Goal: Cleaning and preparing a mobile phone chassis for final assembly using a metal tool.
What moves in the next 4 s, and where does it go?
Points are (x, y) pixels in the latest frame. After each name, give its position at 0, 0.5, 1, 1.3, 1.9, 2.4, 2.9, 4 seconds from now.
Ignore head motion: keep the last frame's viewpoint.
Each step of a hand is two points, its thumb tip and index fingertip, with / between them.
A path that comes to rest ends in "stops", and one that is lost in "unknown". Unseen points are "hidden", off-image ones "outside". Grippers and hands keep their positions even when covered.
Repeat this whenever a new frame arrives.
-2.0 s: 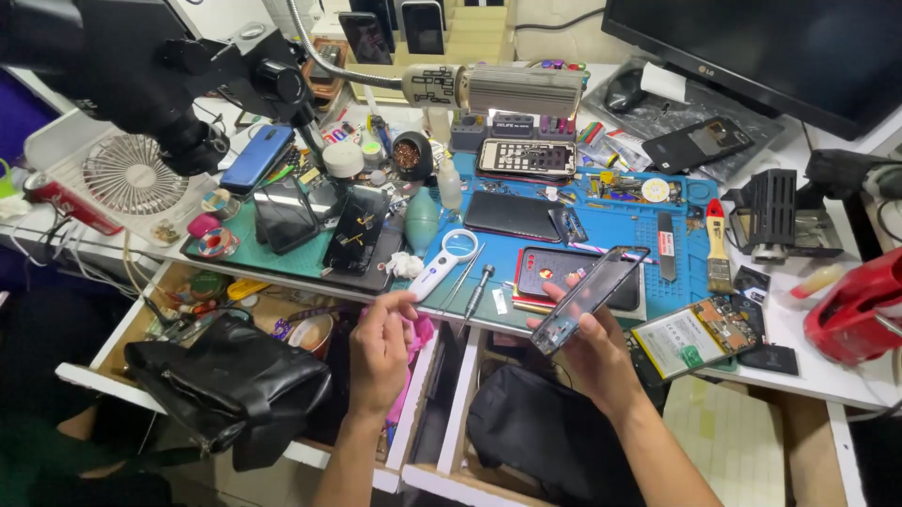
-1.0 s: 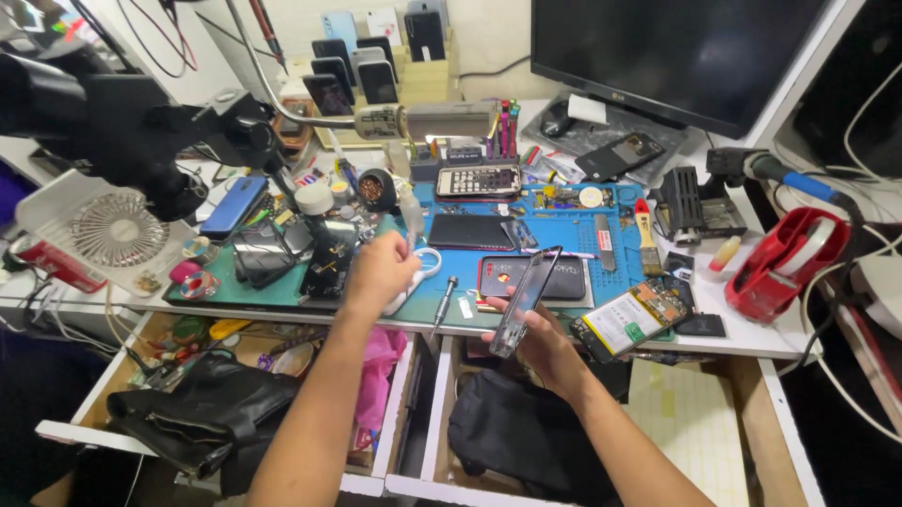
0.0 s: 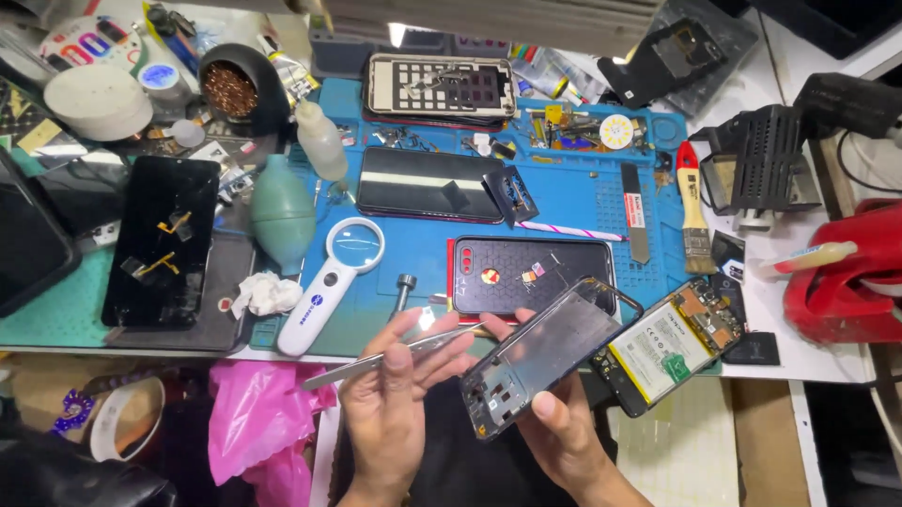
black phone chassis with metal plate: (547, 355) (582, 369) (574, 353) (577, 341) stops
metal tweezers: (390, 356) (395, 370) (462, 408) (470, 420) (481, 379) (484, 375) stops
left hand: (399, 351)/(422, 312) (433, 360)/(426, 326) (513, 388)/(518, 366) (506, 391)/(519, 368) (499, 377)/(507, 360) stops
right hand: (539, 398)/(520, 311) (571, 430)/(545, 318) (560, 402)/(535, 310) (561, 387)/(545, 302) (553, 379)/(541, 300) stops

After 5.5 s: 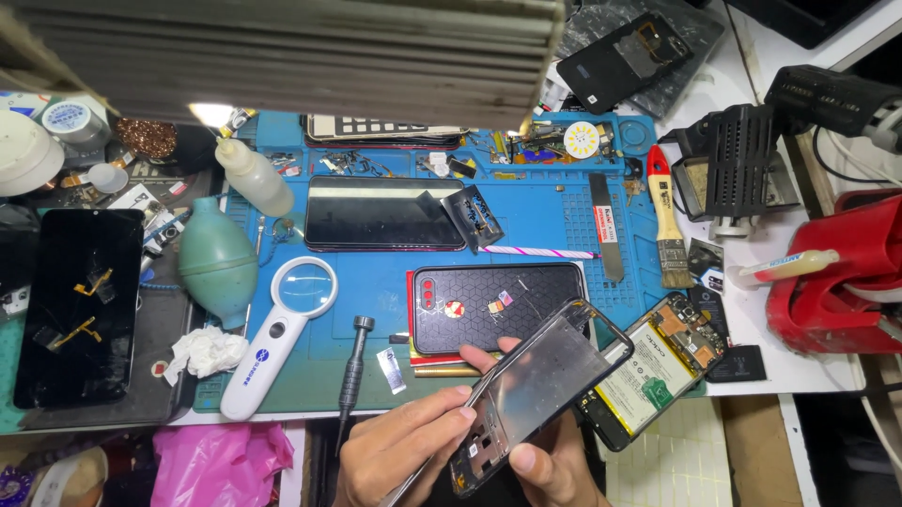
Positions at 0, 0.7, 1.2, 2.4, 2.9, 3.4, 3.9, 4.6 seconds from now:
black phone chassis with metal plate: (540, 394) (538, 394) (539, 396) (537, 409) (530, 412) (525, 416) (529, 408) (533, 406)
metal tweezers: (443, 438) (451, 452) (456, 463) (456, 459) (450, 461) (454, 473) stops
left hand: (459, 432)/(472, 417) (468, 438)/(477, 417) (472, 441)/(480, 420) (469, 458)/(477, 423) (470, 439)/(473, 423) (467, 445)/(470, 434) (477, 433)/(470, 430) (476, 439)/(469, 429)
right hand: (520, 453)/(506, 344) (519, 457)/(503, 346) (518, 463)/(502, 347) (529, 486)/(494, 360) (513, 491)/(486, 365) (508, 501)/(475, 370) (516, 493)/(477, 367) (523, 495)/(482, 366)

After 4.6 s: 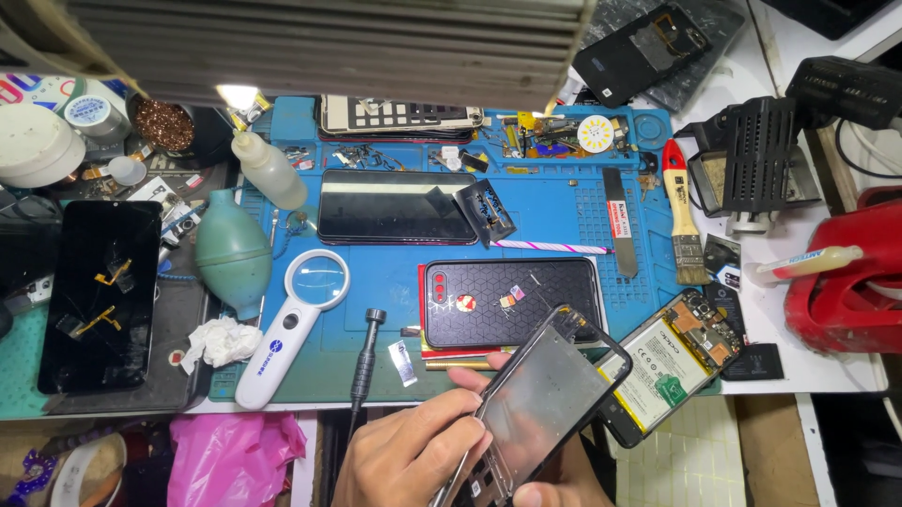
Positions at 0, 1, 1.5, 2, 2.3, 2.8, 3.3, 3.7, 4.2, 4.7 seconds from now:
black phone chassis with metal plate: (541, 404) (542, 431) (534, 434) (531, 433) (528, 433) (527, 436) (525, 435) (530, 425) (527, 430) (525, 434)
metal tweezers: (461, 465) (418, 448) (413, 441) (407, 434) (403, 432) (403, 424) (400, 412) (396, 409) (400, 416) (401, 425)
left hand: (483, 436)/(476, 426) (469, 424)/(475, 410) (469, 422)/(477, 429) (471, 422)/(469, 430) (469, 421)/(466, 433) (463, 424)/(456, 442) (459, 422)/(447, 448) (466, 422)/(459, 441) stops
right hand: (530, 493)/(490, 363) (542, 405)/(488, 385) outside/(484, 384) (470, 418)/(452, 376) (473, 407)/(469, 389) (479, 412)/(467, 390) (476, 410)/(465, 389) (480, 415)/(470, 383) (476, 402)/(465, 386) (483, 409)/(467, 393)

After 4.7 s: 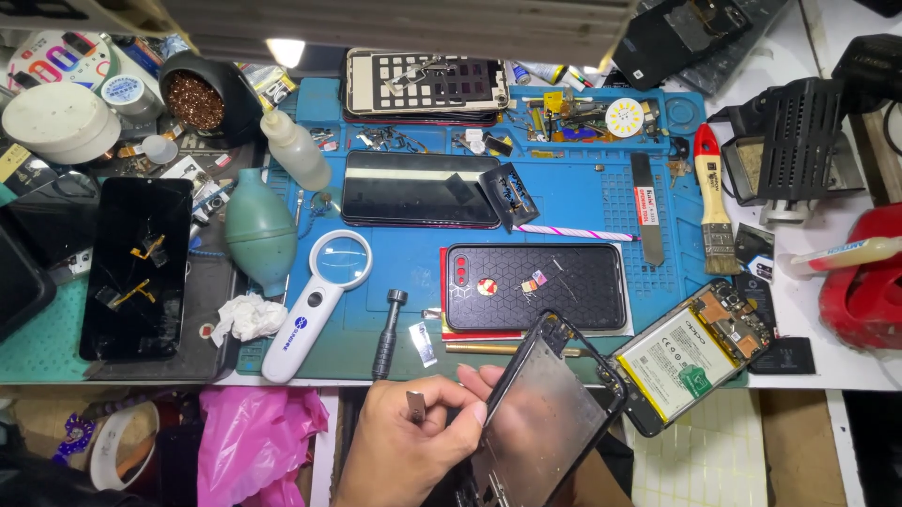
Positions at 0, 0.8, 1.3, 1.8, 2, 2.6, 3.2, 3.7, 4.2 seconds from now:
black phone chassis with metal plate: (540, 422) (534, 426) (541, 420) (547, 415) (544, 415) (542, 417) (554, 418) (552, 407) (545, 418)
left hand: (477, 407)/(476, 421) (478, 410)/(463, 431) (479, 407)/(475, 421) (483, 408)/(480, 426) (479, 406)/(477, 425) (478, 409)/(480, 423) (486, 417)/(487, 410) (482, 409)/(487, 406) (481, 405)/(481, 411)
right hand: (498, 396)/(481, 379) (491, 401)/(482, 380) (491, 389)/(485, 375) (520, 387)/(487, 372) (511, 393)/(485, 371) (498, 392)/(484, 374) (522, 397)/(499, 367) (564, 499)/(499, 357) (530, 390)/(495, 372)

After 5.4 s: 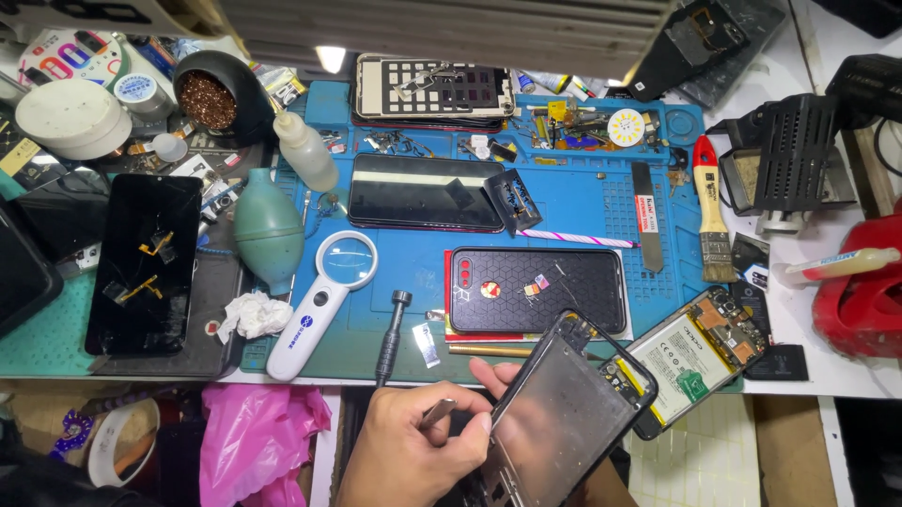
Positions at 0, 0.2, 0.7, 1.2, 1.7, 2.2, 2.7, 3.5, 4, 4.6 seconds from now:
black phone chassis with metal plate: (557, 420) (558, 418) (551, 419) (550, 414) (550, 406) (556, 406) (552, 408) (558, 420) (569, 440) (554, 452)
metal tweezers: (435, 414) (434, 413) (438, 410) (433, 395) (427, 392) (424, 396) (435, 399) (445, 401) (456, 406) (475, 431)
left hand: (480, 421)/(486, 422) (480, 419)/(487, 419) (479, 412)/(478, 418) (480, 409)/(481, 415) (480, 406)/(479, 414) (477, 408)/(480, 420) (478, 417)/(481, 431) (471, 419)/(466, 439) (484, 435)/(484, 455) (469, 448)/(478, 444)
right hand: (507, 414)/(501, 377) (522, 404)/(501, 374) (502, 406)/(496, 377) (508, 422)/(495, 369) (559, 495)/(500, 361) (561, 493)/(505, 356) (550, 498)/(506, 361) (636, 469)/(524, 362) (560, 385)/(517, 374) (676, 372)/(602, 327)

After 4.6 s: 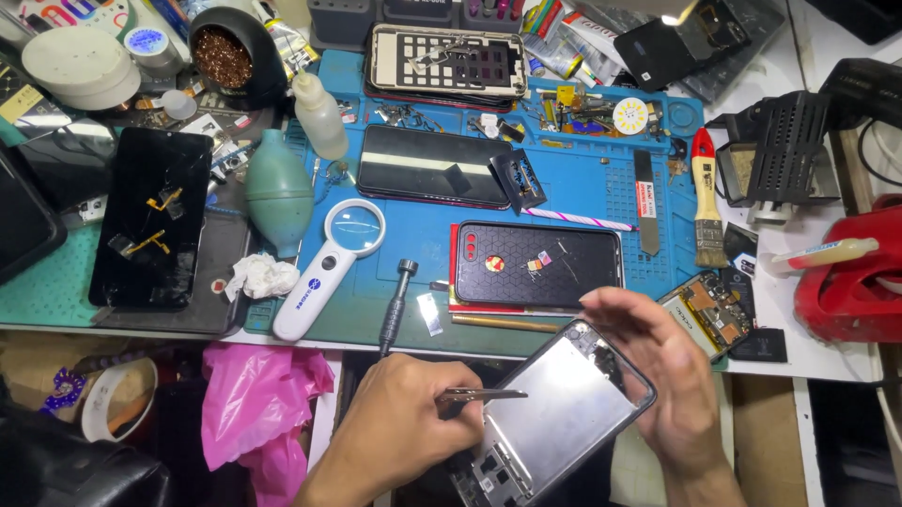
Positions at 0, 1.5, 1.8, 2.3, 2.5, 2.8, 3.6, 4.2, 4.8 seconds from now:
black phone chassis with metal plate: (552, 415) outside outside (554, 505) outside (548, 502) (577, 404) (587, 414) (573, 420)
metal tweezers: (476, 396) (515, 439) (496, 409) (491, 391) (502, 418) (493, 420) (442, 379) (452, 384) (463, 392)
left hand: (470, 411)/(478, 408) (487, 470)/(465, 463) (495, 453)/(494, 464) (502, 439)/(494, 456) (506, 450)/(495, 458) (502, 440)/(494, 451) (498, 376)/(488, 390) (503, 385)/(499, 376) (500, 390)/(493, 380)
right hand: (673, 341)/(602, 301) (517, 466)/(541, 483) (521, 457)/(531, 482) (521, 451)/(534, 481) (517, 458)/(545, 482) (545, 442)/(521, 454) (602, 473)/(531, 355) (599, 474)/(532, 360) (593, 468)/(524, 367)

